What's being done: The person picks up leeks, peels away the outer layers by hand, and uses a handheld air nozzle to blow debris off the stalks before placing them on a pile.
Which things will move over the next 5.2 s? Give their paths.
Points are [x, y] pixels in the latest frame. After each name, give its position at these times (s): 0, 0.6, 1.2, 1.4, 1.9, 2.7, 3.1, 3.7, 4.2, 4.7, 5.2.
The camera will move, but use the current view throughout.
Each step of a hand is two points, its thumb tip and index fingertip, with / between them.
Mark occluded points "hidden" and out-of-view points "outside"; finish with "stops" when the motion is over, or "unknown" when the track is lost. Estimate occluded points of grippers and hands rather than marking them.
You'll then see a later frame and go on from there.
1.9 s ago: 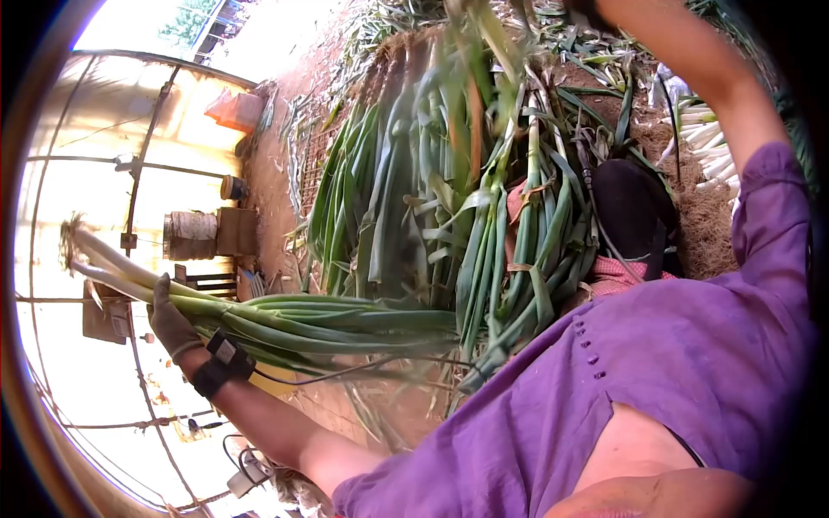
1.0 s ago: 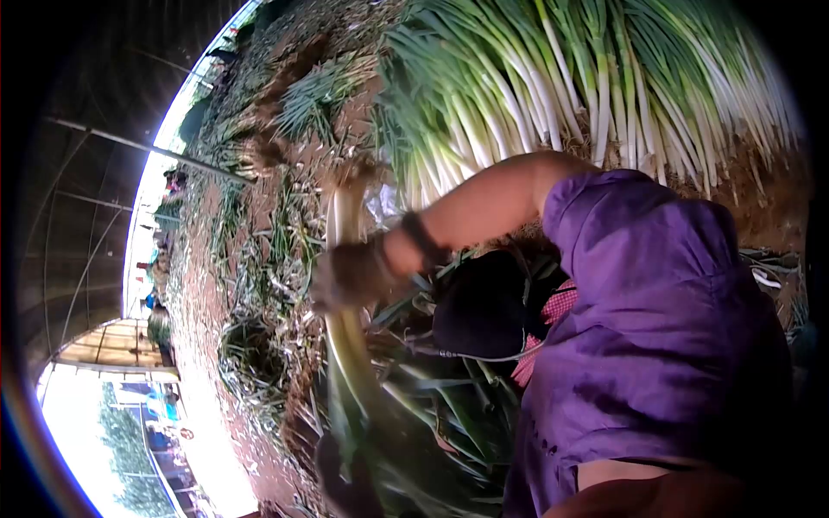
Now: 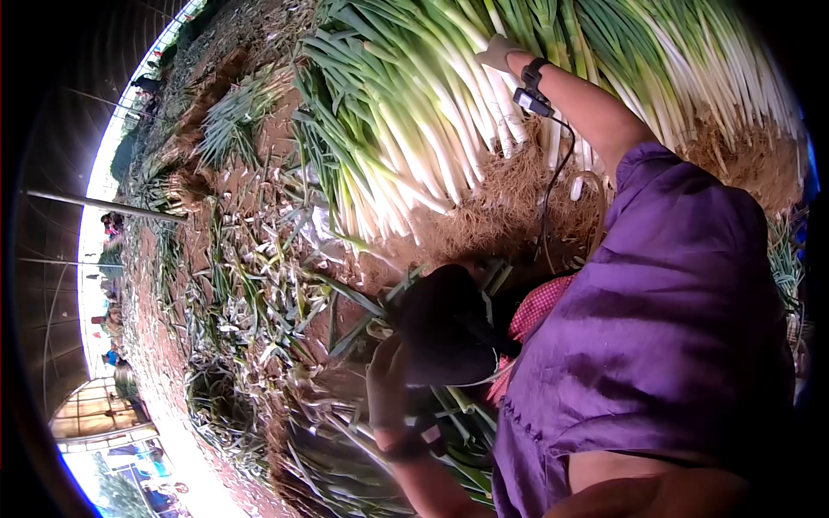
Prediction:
bunch of peeled leeks: [477, 52] [441, 90] [441, 90] [441, 90] [441, 90] hidden hidden hidden hidden hidden hidden
bunch of leeks: hidden hidden hidden hidden hidden outside outside [376, 461] outside [362, 457] [352, 455]
peeled leek: hidden hidden hidden hidden hidden [437, 396] [461, 374] [395, 361] [385, 357] [395, 405] [374, 441]
left hand: [403, 348]/[401, 338] [416, 358]/[419, 351] [401, 385]/[400, 383] [411, 387]/[395, 393] [404, 408]/[398, 407] outside/[367, 516] outside [376, 455]/[378, 455] outside [368, 446]/[358, 443] [352, 445]/[353, 440]
right hand: [476, 57]/[493, 49] [468, 208]/[462, 200] [424, 216]/[420, 213] [442, 200]/[455, 200] [423, 60]/[428, 43] [375, 385]/[379, 372] [432, 371]/[435, 364] [364, 355]/[370, 341] [354, 351]/[357, 343] [372, 411]/[375, 408] [368, 452]/[370, 445]

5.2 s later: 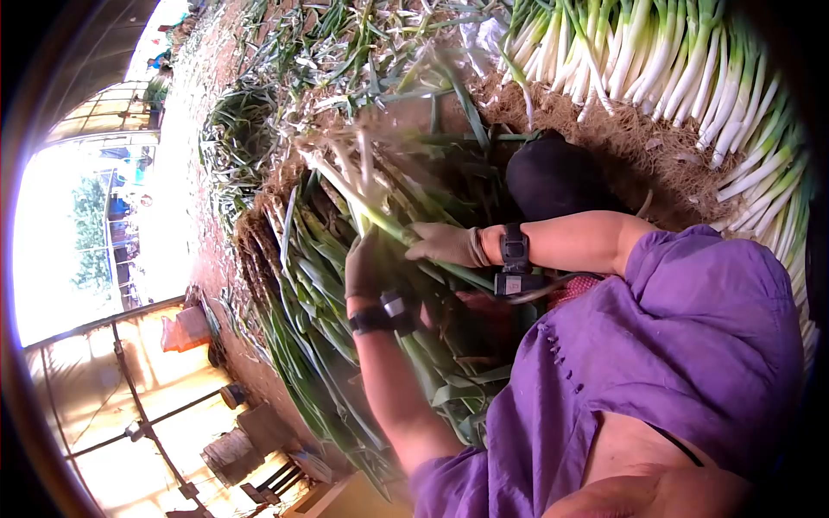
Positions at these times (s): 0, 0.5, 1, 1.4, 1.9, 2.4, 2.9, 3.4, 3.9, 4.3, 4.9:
bunch of leeks: [376, 246] [316, 325] [258, 356] [250, 371] [322, 352] [360, 314] [385, 310] [398, 282] [389, 314] [391, 307] [412, 310]
left hand: [381, 235]/[385, 231] [289, 315]/[306, 306] [211, 360]/[220, 327] [235, 344]/[240, 336] [355, 358]/[336, 325] [394, 312]/[366, 296] [425, 307]/[401, 285] [433, 278]/[400, 263] [424, 317]/[403, 292] [420, 307]/[397, 282] [436, 308]/[408, 279]
right hand: [406, 256]/[409, 251] [368, 323]/[369, 306] [266, 368]/[281, 337] [291, 396]/[259, 373] [137, 185]/[134, 139] [159, 138]/[168, 127] outside [222, 165]/[209, 162] outside [253, 81]/[252, 75] outside

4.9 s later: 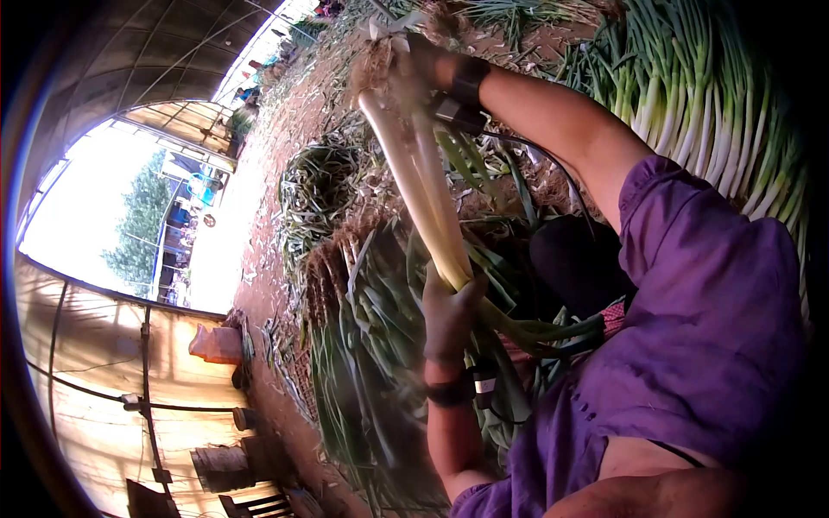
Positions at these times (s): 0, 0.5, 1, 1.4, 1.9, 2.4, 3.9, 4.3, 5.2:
bunch of leeks: [459, 278] [439, 293] [355, 356] [324, 363] [282, 380] [418, 337] [494, 317] [549, 25] [754, 122]
left hand: [474, 275]/[459, 260] [451, 294]/[447, 287] [354, 347]/[357, 339] [299, 375]/[299, 368] [363, 361]/[364, 347] [433, 344]/[442, 338] [507, 337]/[510, 322] [411, 325]/[395, 297] [556, 336]/[559, 330]
right hand: [376, 64]/[378, 59] [428, 144]/[403, 138] [519, 132]/[503, 124] [603, 182]/[602, 173] [323, 231]/[300, 190] [466, 87]/[466, 102] [478, 290]/[470, 290] outside [732, 122]/[744, 135]

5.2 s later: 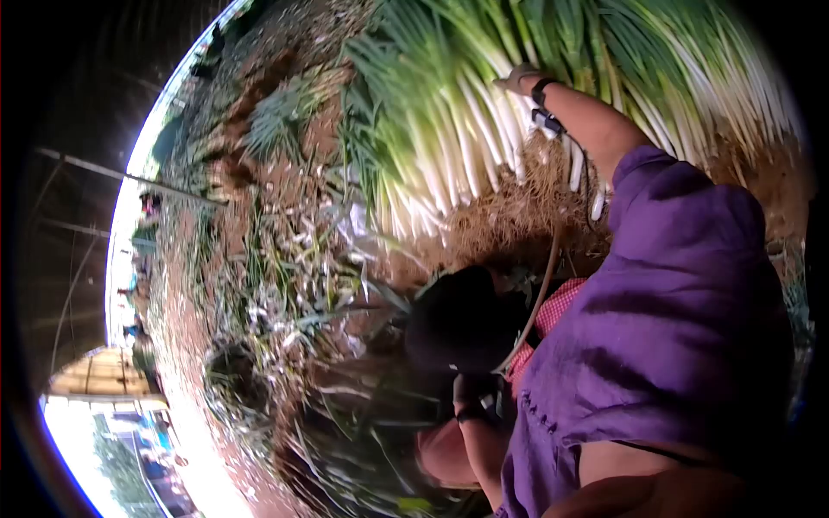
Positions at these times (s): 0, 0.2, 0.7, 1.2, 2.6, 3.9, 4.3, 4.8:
bunch of leeks: [505, 71] [477, 78] [477, 78] hidden hidden hidden hidden hidden
air nozzle with hose: hidden hidden [372, 397] [375, 454] [360, 368] [359, 335] [382, 341] [365, 341]
bunch of unpeeled leeks: hidden hidden hidden hidden [388, 386] [328, 400] [342, 515] outside
left hand: [493, 389]/[492, 382] [465, 369]/[459, 361] [425, 431]/[396, 427] [389, 450]/[392, 439] [398, 368]/[378, 390] [314, 383]/[307, 390] [307, 517]/outside outside
right hand: [493, 84]/[514, 80] [495, 96]/[506, 60] [342, 382]/[353, 395] [470, 446]/[459, 428] [371, 386]/[384, 373] [374, 356]/[366, 338] [385, 357]/[387, 345] [374, 360]/[381, 347]

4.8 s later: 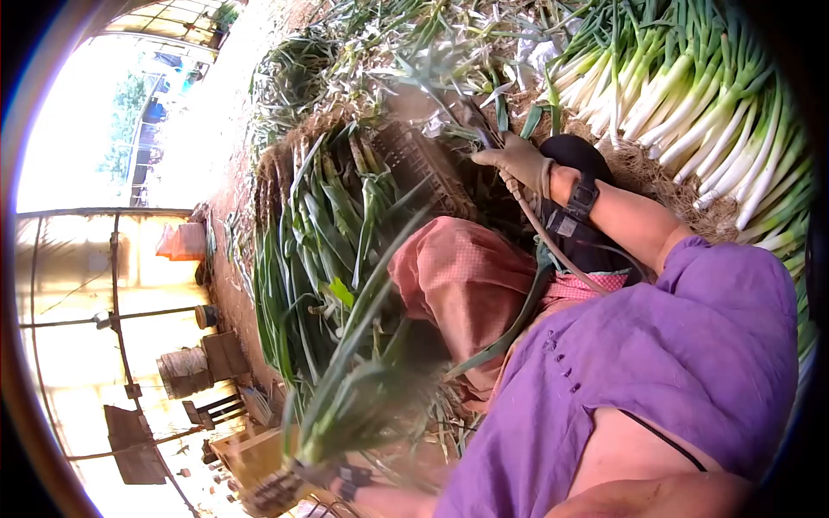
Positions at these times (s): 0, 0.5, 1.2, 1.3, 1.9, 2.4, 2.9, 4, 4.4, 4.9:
air nozzle with hose: [484, 133] [433, 124] [418, 177] [428, 200] [438, 231] [463, 219] [462, 230] [458, 282] [462, 281] [444, 237]
single leek: hidden hidden [309, 261] [308, 266] [319, 228] [281, 329] [341, 224] [401, 254] [405, 255] [414, 257]
left hand: [302, 453]/[290, 454] [294, 397]/[284, 404] [305, 248]/[296, 252] [302, 251]/[292, 254] [298, 186]/[307, 199] [287, 294]/[293, 294] [345, 200]/[346, 200] [418, 267]/[410, 262] [417, 265]/[408, 259] [425, 262]/[420, 266]
right hand: [475, 155]/[489, 153] [430, 139]/[442, 142] [413, 197]/[425, 189] [427, 221]/[441, 214] [442, 261]/[456, 255] [464, 247]/[477, 245] [469, 259]/[478, 251] [486, 318]/[490, 299] [491, 318]/[490, 290] [458, 267]/[470, 252]

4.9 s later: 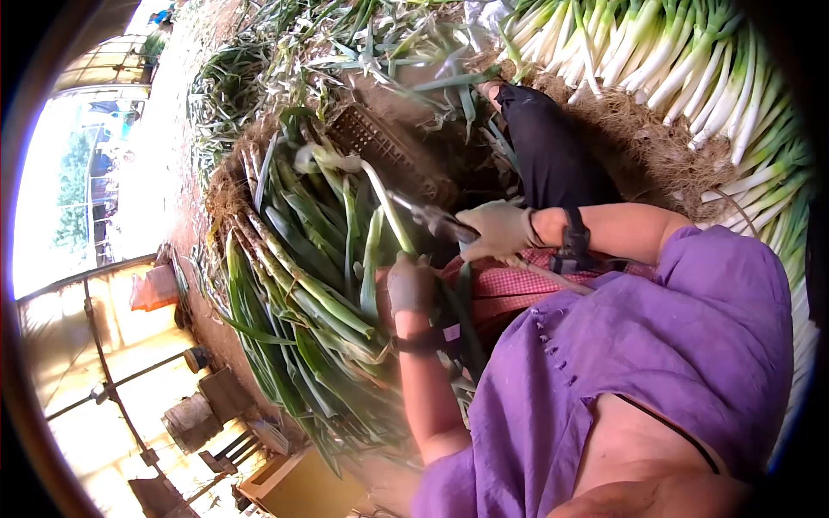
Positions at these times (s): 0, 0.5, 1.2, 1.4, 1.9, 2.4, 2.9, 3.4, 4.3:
air nozzle with hose: [443, 223] [407, 169] [411, 168] [418, 167] [419, 164] [410, 172] [413, 179] [412, 181] [430, 232]
single leek: [409, 253] [415, 250] [426, 256] [435, 261] [433, 272] [438, 271] [428, 276] stops
single leek: [324, 295] [324, 295] [324, 295] [324, 295] [324, 295] [324, 295] [308, 283] [315, 251] [360, 240]
left hand: [425, 256]/[418, 261] [433, 259]/[418, 264] [443, 264]/[415, 257] [451, 272]/[432, 266] [446, 275]/[450, 272] [464, 276]/[459, 271] [311, 263]/[291, 275] [328, 246]/[327, 243] [374, 237]/[362, 239]
right hand: [468, 254]/[476, 234] [403, 187]/[415, 188] [420, 189]/[435, 186] [427, 186]/[440, 181] [425, 172]/[430, 183] [424, 191]/[439, 191] [427, 201]/[442, 199] [423, 205]/[438, 203] [458, 263]/[467, 253]

